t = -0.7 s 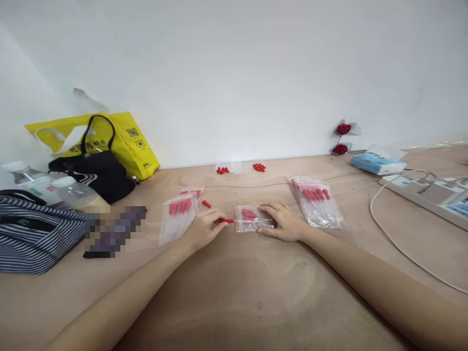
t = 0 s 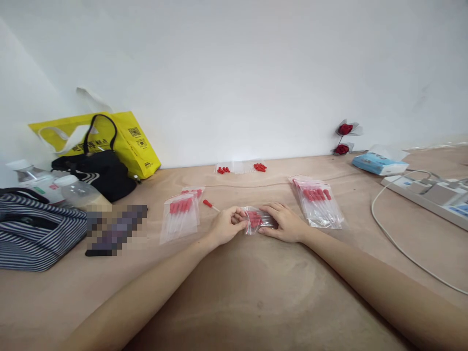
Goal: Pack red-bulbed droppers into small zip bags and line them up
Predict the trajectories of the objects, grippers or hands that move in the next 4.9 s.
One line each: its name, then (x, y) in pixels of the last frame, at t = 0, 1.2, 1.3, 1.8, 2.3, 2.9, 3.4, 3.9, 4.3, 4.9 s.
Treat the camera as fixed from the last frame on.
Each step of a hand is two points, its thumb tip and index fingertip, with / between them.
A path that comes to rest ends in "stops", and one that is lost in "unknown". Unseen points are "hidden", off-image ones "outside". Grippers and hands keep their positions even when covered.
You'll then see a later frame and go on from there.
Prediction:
red-bulbed dropper: (214, 208) (222, 216) (224, 217) (232, 220) (241, 221) (256, 226) hidden hidden hidden hidden
small zip bag of droppers: (260, 220) (261, 220) (261, 220) (262, 222) (262, 221) (263, 221) (264, 222) (265, 218) (257, 211) (251, 209)
left hand: (247, 222)/(245, 218) (212, 215)/(213, 218) (214, 216)/(215, 219) (222, 219)/(222, 222) (236, 222)/(234, 223) (248, 226)/(251, 213) (248, 222)/(250, 213) (245, 222)/(248, 213) (240, 221)/(242, 222) (236, 224)/(242, 224)
right hand: (260, 232)/(257, 211) (265, 234)/(263, 210) (265, 233)/(263, 210) (266, 234)/(262, 210) (266, 234)/(262, 209) (265, 234)/(262, 210) (271, 233)/(266, 204) (270, 230)/(266, 208) (275, 211)/(269, 208) (265, 224)/(254, 214)

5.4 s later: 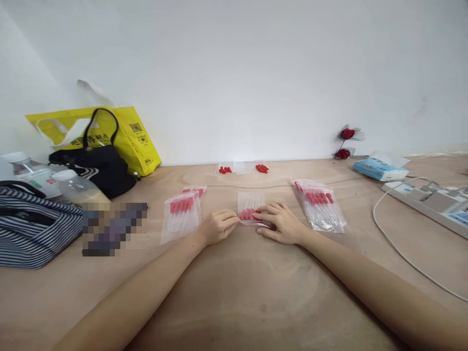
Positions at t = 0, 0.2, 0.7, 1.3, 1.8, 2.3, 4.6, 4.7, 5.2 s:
small zip bag of droppers: (252, 209) (252, 210) (249, 207) (249, 206) (247, 206) (248, 206) (268, 191) stops
small zip bag of droppers: (181, 216) (181, 216) (181, 216) (181, 216) (181, 216) (181, 216) hidden (181, 216) (222, 197)
left hand: (237, 223)/(241, 223) (239, 224)/(244, 221) (237, 219)/(241, 218) (238, 218)/(241, 217) (251, 221)/(258, 218) (253, 223)/(257, 221) unknown
right hand: (259, 233)/(250, 217) (261, 231)/(254, 213) (267, 219)/(264, 221) (268, 215)/(268, 220) (263, 218)/(261, 221) (263, 218)/(261, 221) (266, 210)/(264, 208) (265, 211)/(262, 211) (243, 205)/(244, 192)

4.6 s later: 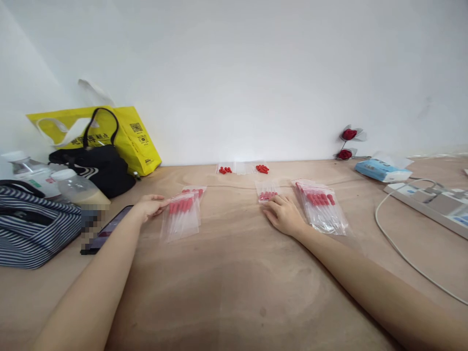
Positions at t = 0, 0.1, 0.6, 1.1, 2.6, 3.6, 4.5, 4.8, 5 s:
small zip bag of droppers: hidden (181, 216) (221, 198) (237, 199) (237, 204) (241, 202) stops
right hand: (266, 211)/(264, 209) (265, 212)/(262, 212) (243, 205)/(244, 192) (246, 204)/(245, 200) (251, 216)/(250, 216) (251, 212)/(251, 214) (244, 214)/(245, 217) (253, 211)/(254, 215) (261, 208)/(261, 212)

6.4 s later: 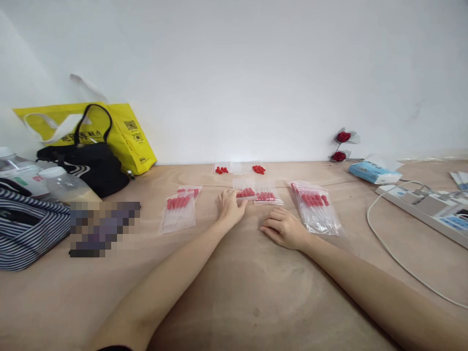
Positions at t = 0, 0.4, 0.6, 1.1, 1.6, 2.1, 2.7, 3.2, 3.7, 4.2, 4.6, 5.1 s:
small zip bag of droppers: (178, 213) (178, 213) (178, 213) (180, 211) (190, 214) (227, 230) (230, 222) (231, 221) (232, 219) (229, 216) stops
left hand: (246, 203)/(243, 196) (196, 214)/(184, 203) (197, 227)/(192, 216) (198, 192)/(186, 191) (199, 208)/(201, 206) (229, 233)/(234, 236) (225, 254)/(230, 231) (223, 239)/(230, 232) (218, 234)/(224, 234) (235, 230)/(240, 228) (235, 228)/(237, 228) (232, 225)/(233, 225)
right hand: (262, 230)/(266, 232) (261, 231)/(264, 233) (261, 230)/(264, 233) (261, 231)/(263, 232) (259, 228)/(259, 229) (251, 234)/(246, 227) (254, 233)/(248, 233) (252, 228)/(245, 228) (256, 227)/(250, 230) (247, 225)/(244, 227) stops

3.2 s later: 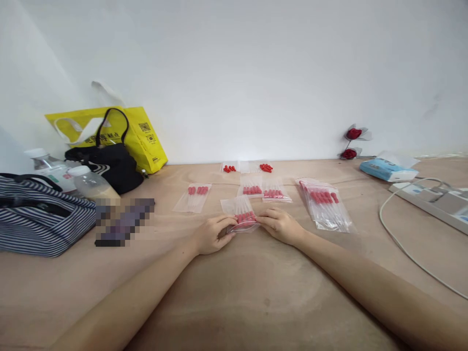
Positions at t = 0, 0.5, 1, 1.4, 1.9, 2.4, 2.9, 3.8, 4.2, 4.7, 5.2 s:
small zip bag of droppers: (241, 214) (242, 212) (239, 209) (238, 209) (241, 208) (242, 209) (236, 217) (230, 187) stops
small zip bag of droppers: (194, 198) (194, 198) (194, 198) (194, 198) (194, 198) (194, 198) (194, 198) (191, 195) (193, 202) (237, 230) (246, 214)
left hand: (233, 233)/(239, 226) (228, 228)/(234, 228) (244, 224)/(249, 222) (245, 222)/(246, 223) (241, 220)/(242, 219) (227, 219)/(227, 220) (233, 213)/(228, 208) (213, 185)/(207, 181) (196, 200)/(192, 192) (233, 236)/(247, 220) (240, 222)/(247, 220)

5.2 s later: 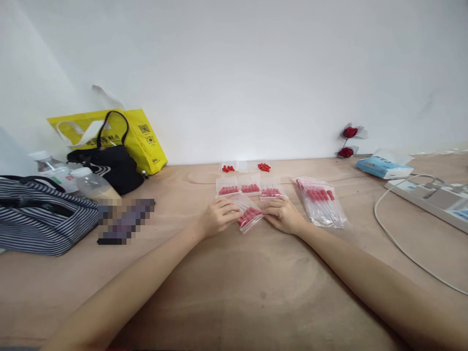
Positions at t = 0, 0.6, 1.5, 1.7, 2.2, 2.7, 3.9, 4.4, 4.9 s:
small zip bag of droppers: (243, 212) (244, 210) (246, 206) (245, 205) (244, 206) (244, 207) (208, 187) stops
left hand: (238, 220)/(245, 218) (235, 224)/(241, 224) (231, 216)/(237, 215) (233, 218)/(239, 217) (236, 219)/(240, 219) (231, 220)/(236, 220) (206, 187)/(205, 185) (205, 195)/(204, 191) (222, 206)/(223, 204)
right hand: (263, 216)/(259, 216) (266, 216)/(268, 220) (262, 213)/(263, 216) (255, 214)/(255, 214) (244, 217)/(246, 220) (261, 213)/(261, 217) (269, 206)/(270, 206) (322, 185)/(328, 188) (320, 175)/(326, 179)

